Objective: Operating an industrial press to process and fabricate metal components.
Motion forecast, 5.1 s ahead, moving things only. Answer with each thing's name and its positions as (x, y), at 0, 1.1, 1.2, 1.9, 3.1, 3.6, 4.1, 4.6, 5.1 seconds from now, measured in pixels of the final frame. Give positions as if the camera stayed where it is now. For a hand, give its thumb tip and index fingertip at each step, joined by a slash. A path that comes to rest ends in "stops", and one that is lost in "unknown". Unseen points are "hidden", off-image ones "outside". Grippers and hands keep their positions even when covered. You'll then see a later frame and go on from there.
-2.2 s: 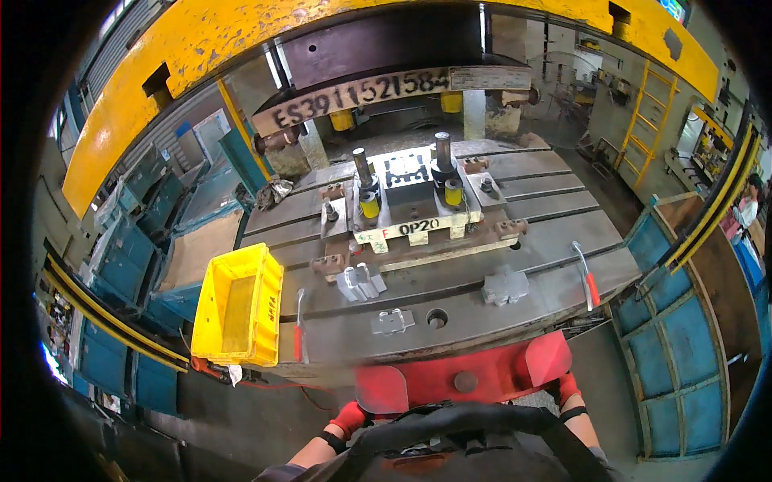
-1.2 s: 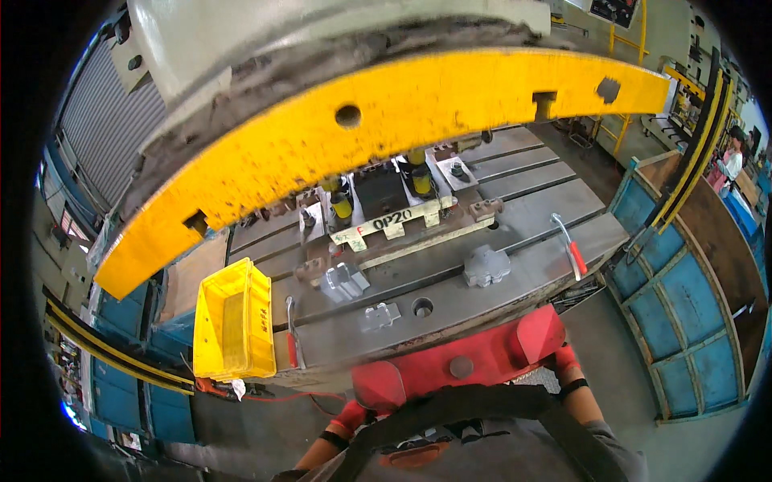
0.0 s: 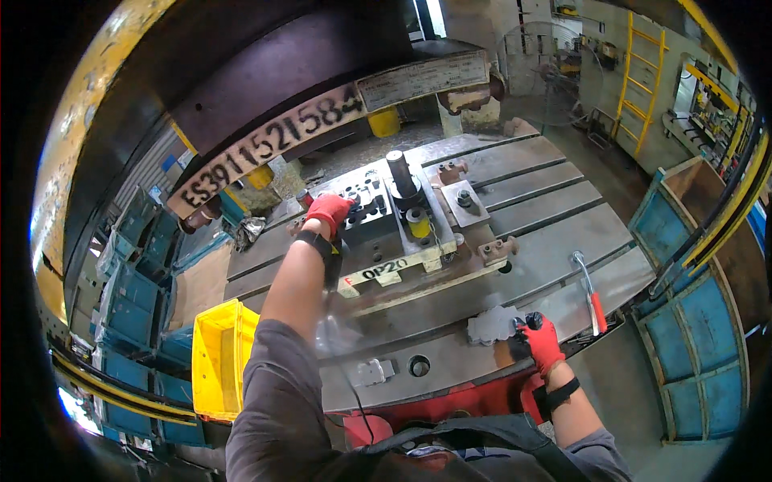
stamped sheet metal plate: (361, 199) (365, 193) (368, 198) (374, 368) stops
stamped sheet metal plate: (495, 324) (502, 318) (503, 316) (495, 314) (366, 194) (357, 194) (349, 203) (359, 192) (365, 194)
left hand: (355, 200)/(337, 205) (338, 182)/(339, 188) (334, 190)/(338, 194) (362, 374)/(343, 353) (318, 444)/(328, 443) (341, 455)/(347, 450) (370, 452)/(372, 447) (367, 450)/(370, 446) (374, 446)/(376, 437)
right hand: (517, 324)/(524, 321) (529, 320)/(539, 310) (531, 318)/(541, 308) (516, 325)/(520, 302) (380, 184)/(387, 177) (371, 202)/(382, 190) (390, 247)/(385, 217) (340, 226)/(350, 199) (566, 308)/(570, 299)

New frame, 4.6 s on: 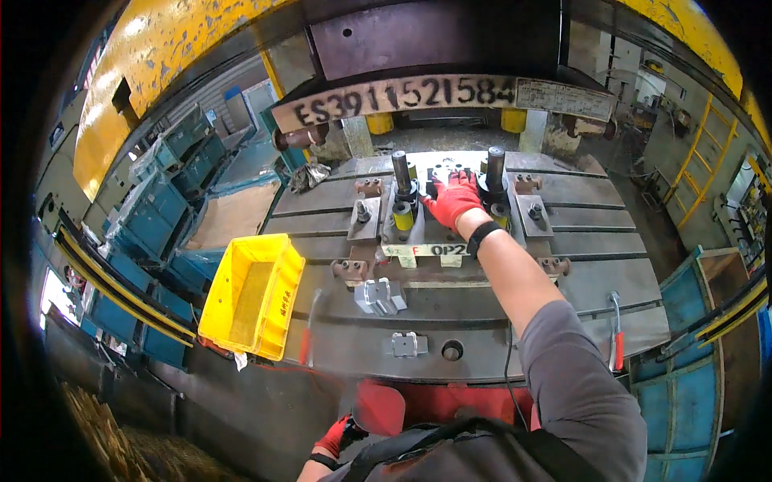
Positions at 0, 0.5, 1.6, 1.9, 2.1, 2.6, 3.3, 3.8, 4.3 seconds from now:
stamped sheet metal plate: (448, 174) (450, 178) (450, 178) (450, 178) (450, 178) (450, 178) (444, 179) (440, 177) (444, 231)
left hand: (360, 422)/(364, 419) (371, 419)/(374, 411) (367, 418)/(375, 405) (361, 412)/(371, 403) (359, 414)/(366, 405) (388, 324)/(394, 308) (433, 178)/(416, 176) (424, 162)/(421, 168) (412, 214)/(414, 210)
right hand: (422, 198)/(435, 177) (598, 335)/(602, 329) (545, 409)/(556, 398) (550, 406)/(560, 398) (552, 410)/(561, 403) (577, 342)/(581, 338) (544, 336)/(552, 328) (543, 337)/(551, 328) (558, 334)/(563, 325)

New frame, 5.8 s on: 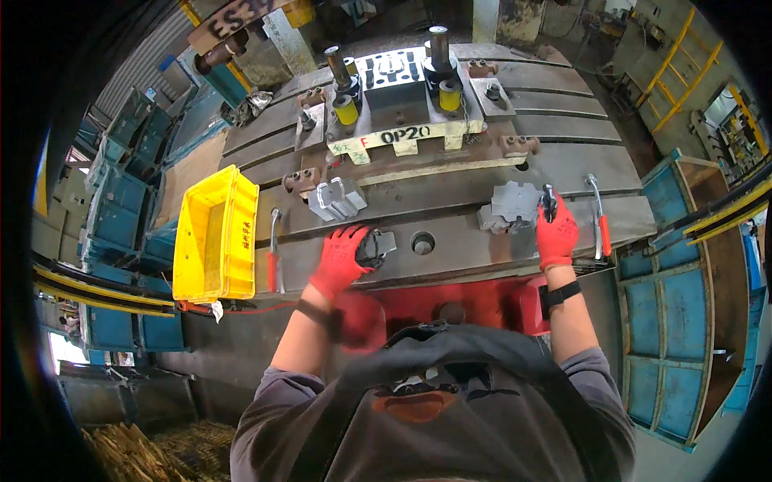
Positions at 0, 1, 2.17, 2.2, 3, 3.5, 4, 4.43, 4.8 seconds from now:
stamped sheet metal plate: (517, 201) (518, 204) (387, 71) (392, 67) (392, 65) (392, 64) (390, 63) (395, 67) (395, 67)
left hand: (370, 270)/(366, 226) (372, 266)/(371, 224) (289, 282)/(275, 263) (277, 288)/(264, 273) (327, 345)/(329, 343) (327, 341)/(333, 341) (335, 337)/(338, 339) (344, 332)/(349, 337) (352, 332)/(358, 328)
right hand: (541, 205)/(551, 189) (546, 210)/(552, 202) (411, 54)/(424, 50) (408, 55)/(423, 50) (414, 55)/(422, 50) (414, 54)/(422, 47) (386, 83)/(387, 60) (444, 148)/(450, 121) (614, 262)/(619, 258)

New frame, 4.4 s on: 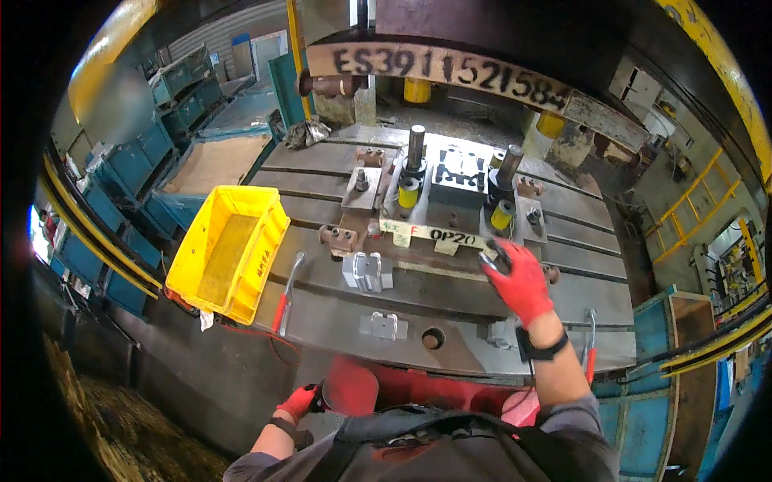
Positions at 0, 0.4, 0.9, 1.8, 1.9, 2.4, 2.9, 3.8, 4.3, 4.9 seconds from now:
stamped sheet metal plate: (462, 161) (462, 161) (462, 161) (462, 161) (462, 161) (462, 161) (460, 163) (426, 153) (436, 156) (483, 260)
flat sheet metal blank: (503, 331) (503, 331) (503, 331) (503, 331) (503, 331) (503, 331) (518, 334) (525, 332) (531, 334) (531, 334)
left hand: (321, 386)/(324, 392) (334, 391)/(337, 388) (348, 398)/(348, 387) (350, 395)/(351, 388) (350, 396)/(349, 386) (318, 362)/(326, 356) (451, 182)/(442, 177) (421, 154)/(412, 146) (430, 153)/(429, 149) (455, 250)/(466, 228)
right hand: (489, 264)/(500, 241) (592, 386)/(597, 383) (524, 413)/(517, 411) (525, 412)/(516, 413) (524, 413)/(516, 414) (584, 389)/(593, 391) (515, 345)/(546, 330) (507, 344)/(539, 331) (522, 346)/(543, 334) (526, 342)/(543, 333)

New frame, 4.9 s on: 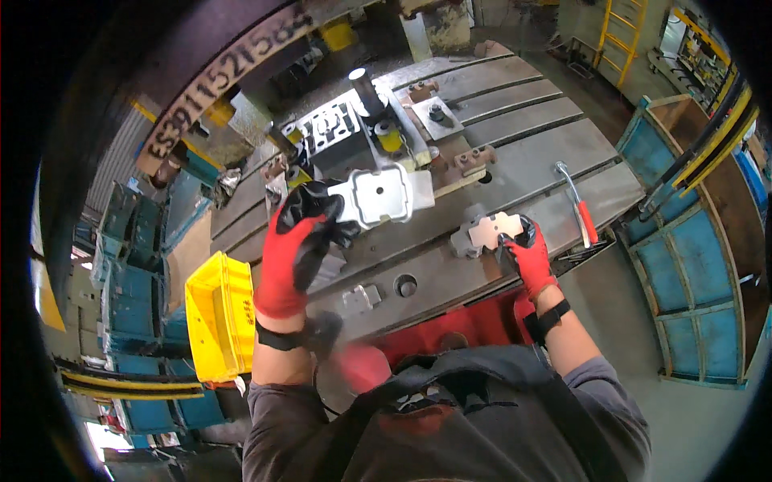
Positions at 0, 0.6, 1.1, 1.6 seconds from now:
stamped sheet metal plate: (381, 195) (405, 299) (412, 304) (423, 295)
flat sheet metal blank: (495, 229) (499, 222) (501, 219) (507, 217)
left hand: (316, 216)/(317, 189) (344, 314)/(340, 280) (341, 333)/(344, 277) (348, 330)/(350, 265)

